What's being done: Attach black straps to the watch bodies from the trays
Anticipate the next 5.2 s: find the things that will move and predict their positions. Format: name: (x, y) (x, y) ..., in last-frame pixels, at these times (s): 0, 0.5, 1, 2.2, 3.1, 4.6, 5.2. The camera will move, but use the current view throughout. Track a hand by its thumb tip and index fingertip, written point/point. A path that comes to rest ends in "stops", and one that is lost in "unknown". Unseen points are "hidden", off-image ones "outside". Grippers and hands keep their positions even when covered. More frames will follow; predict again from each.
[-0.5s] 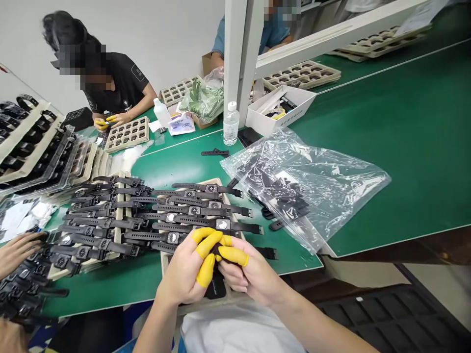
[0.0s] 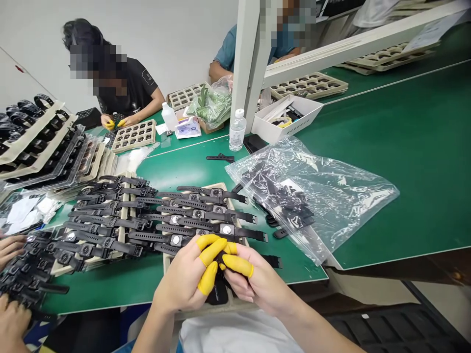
black smartwatch: (218, 258) (214, 262) (175, 259) (178, 265) stops
black smartwatch: hidden hidden hidden hidden (202, 235) (219, 250) (210, 252)
black watch strap: (225, 267) (227, 267) (201, 262) (205, 269) hidden hidden hidden
black watch strap: hidden hidden (156, 259) (144, 263) stops
pair of black watch straps: hidden hidden hidden (238, 195) (234, 247) (234, 273) (242, 277)
left hand: (212, 267)/(229, 244) (209, 272)/(224, 248) (151, 265)/(163, 260) (253, 301)/(247, 295) (207, 234)/(207, 233) (214, 260)/(228, 237) (215, 255)/(218, 242)
right hand: (221, 253)/(216, 259) (216, 264)/(213, 267) (217, 274)/(218, 283) (247, 187)/(238, 186) (270, 276)/(260, 267) (225, 249)/(227, 267) (227, 254)/(224, 261)

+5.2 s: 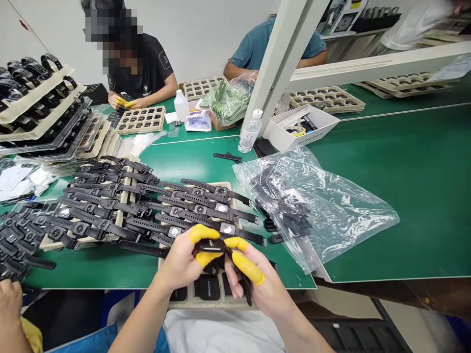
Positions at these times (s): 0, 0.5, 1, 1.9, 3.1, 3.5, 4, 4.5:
black smartwatch: (210, 246) (164, 227) (224, 255) (227, 254) (234, 286) stops
black smartwatch: (208, 287) (208, 287) (208, 287) (208, 287) (208, 287) (214, 287) (212, 285) (217, 276)
pair of black watch straps: (241, 275) (215, 268) (237, 279) (235, 266) (259, 294) (265, 296) stops
left hand: (217, 250)/(222, 238) (169, 226)/(161, 223) (212, 261)/(239, 243) (223, 268)/(240, 242) (205, 276)/(212, 281) (204, 292)/(209, 290) (206, 291)/(203, 301) unknown
right hand: (231, 251)/(224, 257) (221, 271)/(217, 283) (225, 263)/(222, 275) (234, 253)/(229, 262) (270, 298)/(266, 304) (268, 235)/(260, 220) (287, 224)/(287, 211) (290, 229)/(291, 228)

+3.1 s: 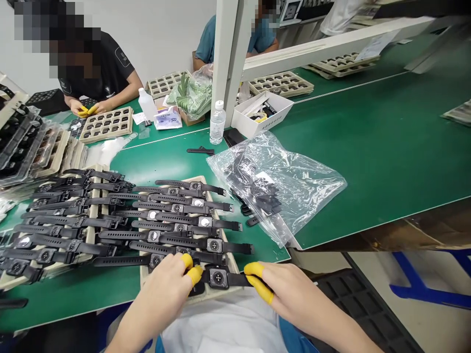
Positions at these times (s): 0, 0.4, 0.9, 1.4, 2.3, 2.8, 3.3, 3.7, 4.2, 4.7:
black smartwatch: (197, 287) (197, 284) (198, 282) (200, 272) (204, 252) (205, 250) (203, 252) (166, 250) (198, 249) (202, 251)
pair of black watch straps: hidden hidden (255, 200) (258, 203) (221, 276) (224, 273) (224, 275) (202, 262) (208, 272) (214, 266)
left hand: (187, 276)/(196, 279) (188, 292)/(195, 288) (192, 290)/(191, 300) unknown
right hand: (248, 281)/(246, 288) (242, 222)/(236, 209) (260, 208)/(259, 196) (264, 211)/(264, 211) (206, 260)/(205, 274) (211, 250)/(206, 262) (208, 254)/(207, 266) (200, 260)/(203, 275) (195, 261)/(199, 268) (204, 249)/(202, 258)

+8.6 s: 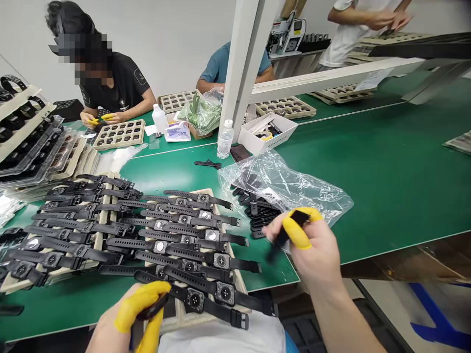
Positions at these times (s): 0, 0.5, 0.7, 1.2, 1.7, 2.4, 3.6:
black smartwatch: (153, 307) (203, 254) (204, 258) (206, 258) (208, 262) (151, 234) (210, 264)
pair of black watch straps: (286, 233) (226, 281) (216, 284) (219, 276) (222, 278) (225, 268) (216, 282)
left hand: (158, 305)/(165, 278) (194, 268)/(211, 245) (192, 270)/(213, 246) (197, 268)/(213, 246) (205, 272)/(218, 253) (163, 233)/(161, 229) (204, 274)/(221, 247)
right hand: (281, 219)/(281, 225) (223, 258)/(222, 289) (208, 269)/(204, 278) (211, 257)/(210, 268) (212, 258)/(212, 271) (212, 268)/(217, 276) (211, 260)/(211, 271)

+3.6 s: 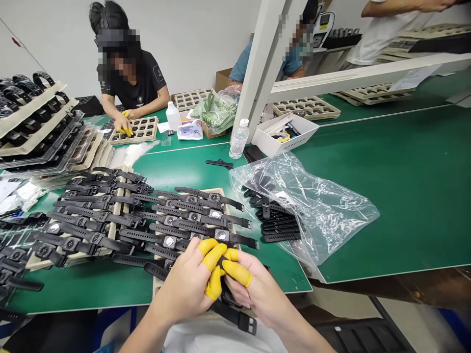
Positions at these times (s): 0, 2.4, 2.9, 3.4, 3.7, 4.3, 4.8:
black smartwatch: (169, 265) hidden (160, 252) hidden hidden hidden hidden
black smartwatch: hidden hidden (240, 280) (221, 167) hidden hidden hidden
black smartwatch: hidden hidden (197, 280) (191, 170) hidden hidden hidden
black smartwatch: (220, 262) hidden (156, 290) (158, 172) hidden hidden hidden
beige compartment tray: (195, 245) hidden (195, 243) (193, 158) (176, 155) (180, 158) (180, 161)
black watch strap: (137, 260) hidden (120, 248) hidden hidden hidden hidden
pair of black watch straps: hidden hidden (288, 299) (257, 170) hidden hidden hidden
pair of black watch straps: (235, 316) hidden (242, 305) hidden hidden hidden hidden
pair of black watch straps: (227, 279) hidden (194, 299) hidden hidden hidden hidden
right hand: (223, 258)/(220, 269) (272, 205)/(271, 198) (271, 203)/(270, 198) (271, 205)/(269, 199) (272, 204)/(269, 198) (272, 204)/(269, 198) (273, 203)/(273, 195)

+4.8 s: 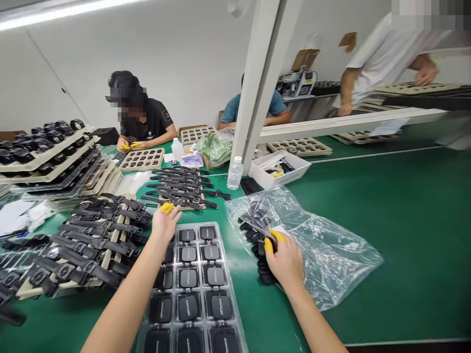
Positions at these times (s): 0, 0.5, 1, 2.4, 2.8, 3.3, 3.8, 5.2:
black smartwatch: (208, 232) (211, 233) (213, 231) (222, 233) (219, 232) (182, 206) (223, 236) (208, 225)
pair of black watch straps: (268, 237) (253, 228) hidden (233, 243) (235, 246) (226, 234) (231, 246) (224, 232)
left hand: (169, 204)/(171, 201) (207, 245)/(215, 244) (209, 233)/(211, 235) (219, 236)/(228, 227) (223, 237)/(226, 226) (196, 207)/(189, 205) (214, 240)/(233, 227) (192, 221)/(195, 222)
right hand: (271, 240)/(271, 231) (257, 237)/(258, 230) unknown

